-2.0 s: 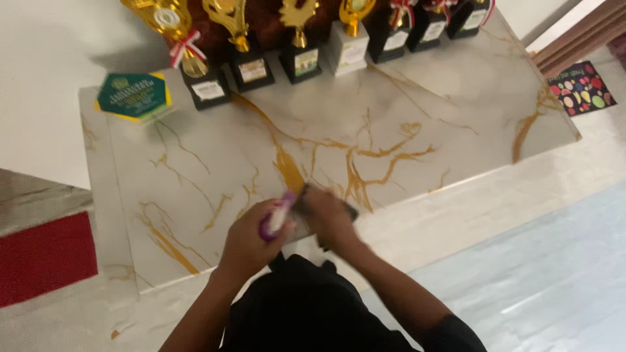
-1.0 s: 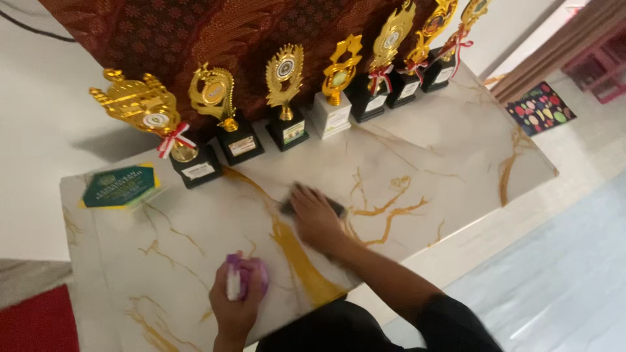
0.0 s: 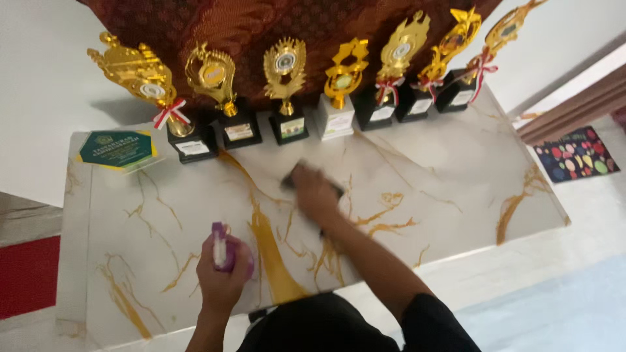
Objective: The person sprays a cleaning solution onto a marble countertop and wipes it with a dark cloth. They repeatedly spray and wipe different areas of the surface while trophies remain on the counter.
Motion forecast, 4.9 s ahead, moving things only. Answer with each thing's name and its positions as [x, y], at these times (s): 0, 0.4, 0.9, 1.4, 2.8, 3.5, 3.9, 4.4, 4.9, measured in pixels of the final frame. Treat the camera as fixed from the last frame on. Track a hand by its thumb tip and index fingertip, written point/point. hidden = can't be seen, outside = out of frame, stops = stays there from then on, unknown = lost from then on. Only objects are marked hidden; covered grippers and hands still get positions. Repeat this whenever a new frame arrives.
purple spray bottle: [228, 251] [217, 248] [204, 257] [217, 254] [265, 234] [264, 232] [260, 239] [228, 251] [230, 247]
dark wiping cloth: [312, 185] [298, 222] [290, 250] [291, 258] [356, 168] [337, 176] [330, 200] [333, 213] [348, 238]
left hand: [245, 248]/[230, 229] [232, 253]/[222, 228] [218, 261]/[211, 238] [233, 259]/[222, 233] [283, 234]/[271, 217] [281, 234]/[267, 215] [276, 246]/[269, 221] [239, 256]/[235, 233] [241, 253]/[240, 231]
right hand: [302, 189]/[300, 171] [288, 231]/[284, 208] [278, 258]/[277, 236] [272, 259]/[271, 251] [336, 171]/[336, 155] [328, 179]/[325, 161] [318, 206]/[318, 184] [321, 218]/[324, 199] [329, 240]/[335, 226]

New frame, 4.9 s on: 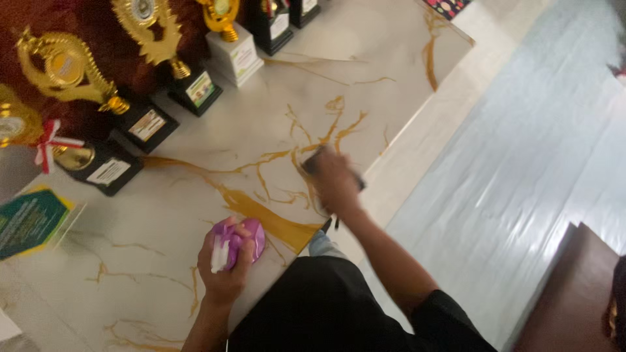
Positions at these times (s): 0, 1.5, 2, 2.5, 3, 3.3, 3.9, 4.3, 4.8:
purple spray bottle: [233, 243] [318, 165] [317, 164] [312, 170] [308, 185] [309, 193] [336, 174] [375, 138] [371, 135]
dark wiping cloth: [333, 170] [357, 64] [375, 74] [370, 113] [359, 159] [397, 129] [375, 120] [404, 73] [386, 60]
left hand: [248, 242]/[232, 223] [332, 158]/[310, 146] [333, 157]/[309, 143] [327, 165]/[309, 149] [323, 181]/[308, 162] [325, 190]/[311, 170] [351, 170]/[340, 158] [389, 133]/[371, 118] [384, 125]/[360, 116]
right hand: [317, 183]/[315, 167] [341, 73]/[336, 50] [360, 85]/[355, 62] [363, 121]/[347, 106] [352, 175]/[340, 157] [380, 130]/[379, 119] [366, 126]/[358, 108] [393, 85]/[383, 65] [376, 68]/[365, 44]

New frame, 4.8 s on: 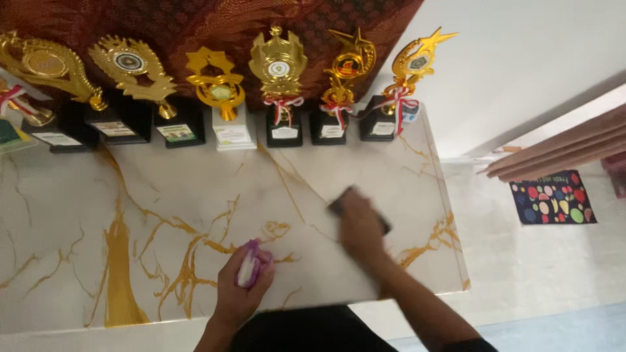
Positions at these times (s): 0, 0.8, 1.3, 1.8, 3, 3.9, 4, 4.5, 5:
purple spray bottle: [250, 266] [247, 259] [234, 257] [225, 256] [322, 259] [305, 250] [306, 248] [309, 247] [279, 241]
dark wiping cloth: [358, 213] [370, 206] [378, 262] [358, 271] [384, 202] [419, 172] [438, 178] [440, 189] [435, 220]
left hand: [270, 268]/[261, 242] [263, 273]/[259, 241] [245, 271]/[248, 242] [237, 275]/[243, 253] [340, 263]/[329, 240] [320, 253]/[307, 233] [321, 252]/[310, 231] [321, 250]/[314, 229] [291, 249]/[290, 227]
right hand: [345, 213]/[350, 187] [362, 198]/[360, 186] [366, 248]/[380, 235] [352, 256]/[355, 248] [374, 203]/[369, 187] [407, 170]/[409, 153] [422, 173]/[431, 157] [431, 179]/[439, 167] [418, 211]/[424, 195]

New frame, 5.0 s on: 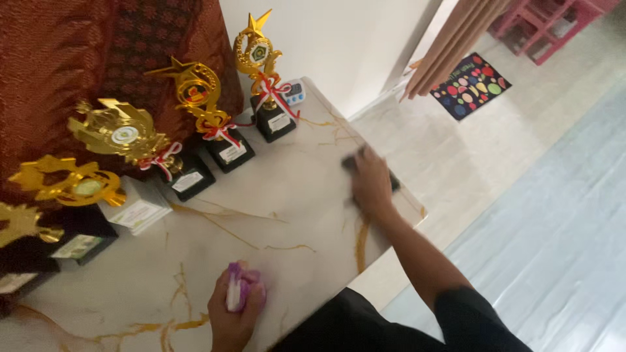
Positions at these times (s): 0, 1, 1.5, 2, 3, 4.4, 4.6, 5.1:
purple spray bottle: [242, 287] [234, 293] [264, 274] [258, 270] [241, 285] [231, 319] [232, 319] [234, 325]
dark wiping cloth: [370, 173] [378, 215] [347, 149] [349, 160] [349, 255] [372, 234] [364, 197] [359, 166]
left hand: [258, 287]/[244, 267] [251, 293]/[244, 278] [280, 271]/[263, 251] [274, 270]/[257, 250] [255, 290]/[247, 262] [249, 317]/[233, 295] [248, 319]/[232, 291] [250, 320]/[233, 299]
right hand: [353, 175]/[349, 158] [359, 211]/[369, 193] [331, 153]/[330, 134] [339, 163]/[333, 145] [340, 256]/[343, 236] [360, 239]/[355, 219] [350, 200]/[350, 183] [346, 171]/[346, 156]

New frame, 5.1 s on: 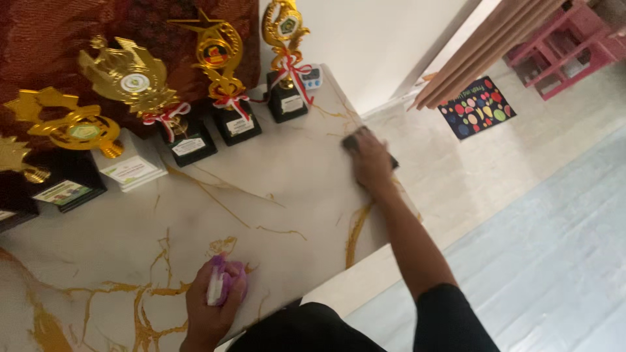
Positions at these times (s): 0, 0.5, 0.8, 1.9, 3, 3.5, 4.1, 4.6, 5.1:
purple spray bottle: [223, 282] [223, 283] [223, 279] [154, 322] [212, 303] [266, 286] [255, 284] [229, 281] [238, 276]
dark wiping cloth: [370, 152] [347, 129] [333, 151] [386, 225] [401, 216] [318, 241] [328, 241] [353, 203] [316, 175]
left hand: [239, 280]/[226, 257] [240, 283]/[225, 259] [238, 281]/[227, 255] [173, 329]/[172, 303] [228, 311]/[224, 277] [269, 303]/[272, 268] [260, 297]/[256, 268] [249, 279]/[228, 261] [258, 264]/[239, 257]
right hand: [356, 155]/[358, 139] [331, 128]/[334, 116] [325, 153]/[325, 136] [392, 215]/[406, 213] [386, 209]/[401, 194] [326, 229]/[313, 222] [327, 237]/[325, 225] [339, 211]/[330, 192] [305, 184]/[296, 171]

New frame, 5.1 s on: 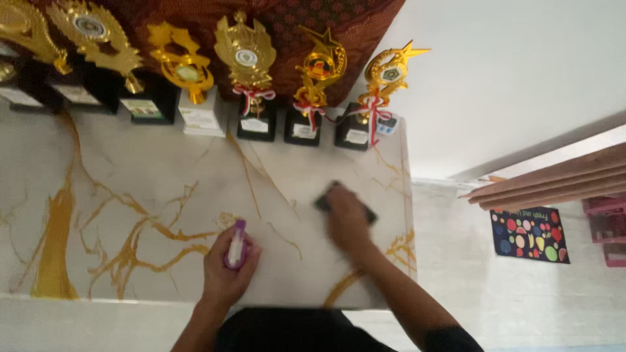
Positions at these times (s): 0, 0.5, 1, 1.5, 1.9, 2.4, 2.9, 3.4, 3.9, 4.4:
purple spray bottle: [237, 246] [243, 243] [206, 228] [186, 215] [203, 219] [225, 229] [215, 228] [194, 234] [196, 240] [196, 241]
dark wiping cloth: [344, 205] [325, 212] [318, 193] [324, 221] [319, 239] [335, 266] [318, 272] [315, 196] [341, 178] [351, 200]
left hand: [257, 247]/[246, 232] [262, 247]/[253, 228] [221, 239]/[219, 214] [196, 228]/[199, 208] [216, 234]/[216, 219] [236, 243]/[236, 229] [226, 242]/[232, 219] [209, 245]/[209, 218] [212, 248]/[211, 231] [212, 255]/[212, 229]
right hand: [331, 207]/[329, 192] [315, 225]/[311, 202] [308, 191]/[312, 177] [317, 218]/[326, 202] [309, 238]/[316, 223] [322, 264]/[330, 250] [304, 269]/[322, 259] [302, 204]/[306, 181] [331, 176]/[338, 159] [333, 194]/[341, 179]

